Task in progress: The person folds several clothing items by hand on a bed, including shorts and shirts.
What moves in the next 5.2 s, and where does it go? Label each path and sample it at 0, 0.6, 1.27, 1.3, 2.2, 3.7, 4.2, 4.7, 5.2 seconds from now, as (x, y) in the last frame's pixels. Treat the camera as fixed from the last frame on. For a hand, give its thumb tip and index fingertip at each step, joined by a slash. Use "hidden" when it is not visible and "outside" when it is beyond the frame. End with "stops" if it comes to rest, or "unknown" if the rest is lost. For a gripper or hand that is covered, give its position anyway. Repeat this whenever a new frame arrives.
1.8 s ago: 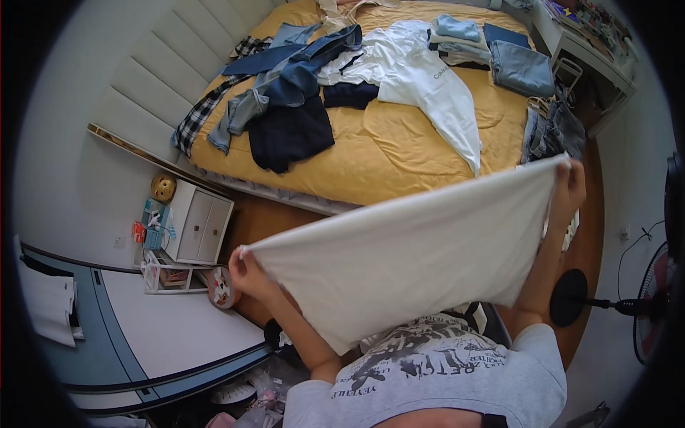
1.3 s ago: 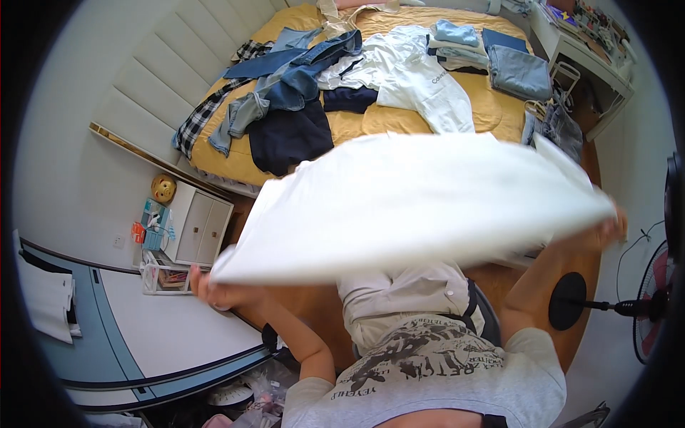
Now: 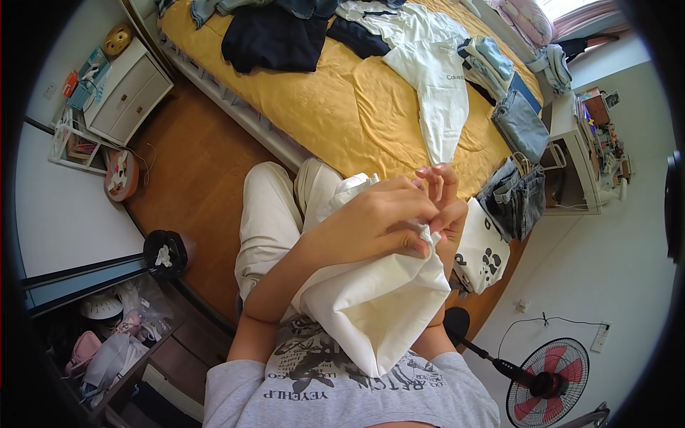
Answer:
plain cream-white T-shirt: (372, 294) (356, 232) (398, 187) (395, 179) (394, 129) (383, 130) (405, 129) (397, 126) (395, 126)
left hand: (427, 252)/(430, 217) (355, 164)/(326, 135) (364, 48)/(357, 46) (370, 42)/(363, 38) (319, 170)/(317, 161) (306, 134)/(313, 139) (393, 134)/(395, 128) (361, 113)/(366, 100) (370, 109)/(366, 103)
right hand: (442, 240)/(431, 221) (406, 318)/(409, 272) (518, 134)/(525, 127) (516, 124)/(521, 114) (430, 183)/(430, 180) (354, 173)/(355, 165) (345, 173)/(363, 166) (370, 163)/(367, 165) (384, 179)/(382, 180)

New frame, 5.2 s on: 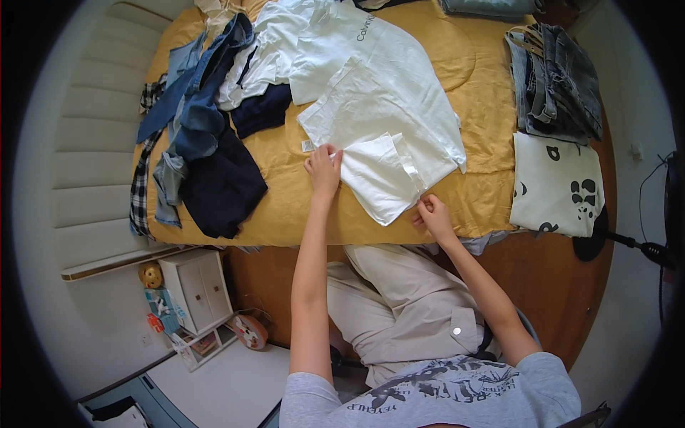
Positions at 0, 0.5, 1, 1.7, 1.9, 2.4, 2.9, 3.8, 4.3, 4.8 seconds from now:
plain cream-white T-shirt: (379, 142) (373, 136) (373, 134) (382, 144) (405, 179) (422, 199) (422, 200) (404, 168) (403, 172) (406, 173)
left hand: (343, 154)/(334, 152) (413, 203)/(394, 180) (416, 217)/(415, 193) (394, 213)/(391, 190) (410, 250)/(418, 229) (408, 254)/(419, 232) (402, 242)/(418, 221) (377, 204)/(367, 198) (370, 210)/(364, 213) (385, 210)/(381, 204)
right hand: (418, 201)/(419, 201) (391, 137)/(390, 131) (425, 141)/(412, 126) (454, 170)/(443, 160) (480, 205)/(470, 200) (489, 217)/(466, 217) (489, 226)/(466, 229) (451, 133)/(444, 132) (450, 150)/(446, 148) (450, 147)/(459, 152)

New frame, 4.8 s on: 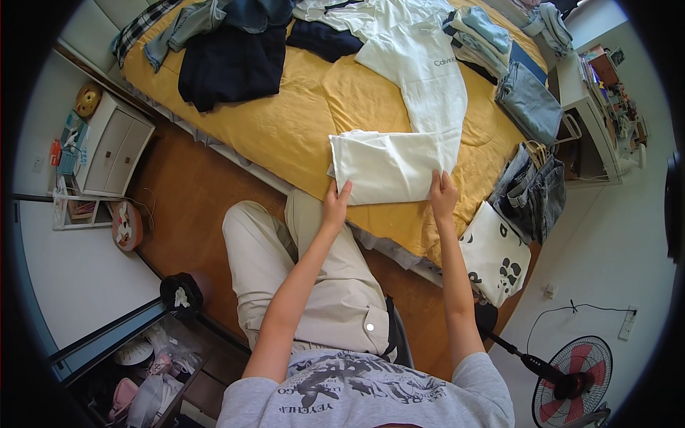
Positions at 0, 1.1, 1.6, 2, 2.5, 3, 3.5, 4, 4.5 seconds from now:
plain cream-white T-shirt: (389, 168) (382, 179) (379, 178) (382, 176) (380, 171) (380, 165) (384, 194) (373, 209) (480, 33)
left hand: (352, 184)/(348, 177) (336, 149)/(331, 150) (354, 187)/(336, 180) (354, 206)/(338, 196) (338, 187)/(333, 189) (336, 164)/(341, 171) (340, 188)/(345, 208) (333, 213)/(327, 207) (435, 9)/(431, 12)
right hand: (434, 173)/(436, 182) (417, 154)/(421, 154) (385, 176)/(386, 157) (430, 175)/(438, 162) (425, 213)/(429, 206) (399, 209)/(391, 204) (407, 211)/(397, 208) (400, 221)/(393, 223) (499, 53)/(492, 57)

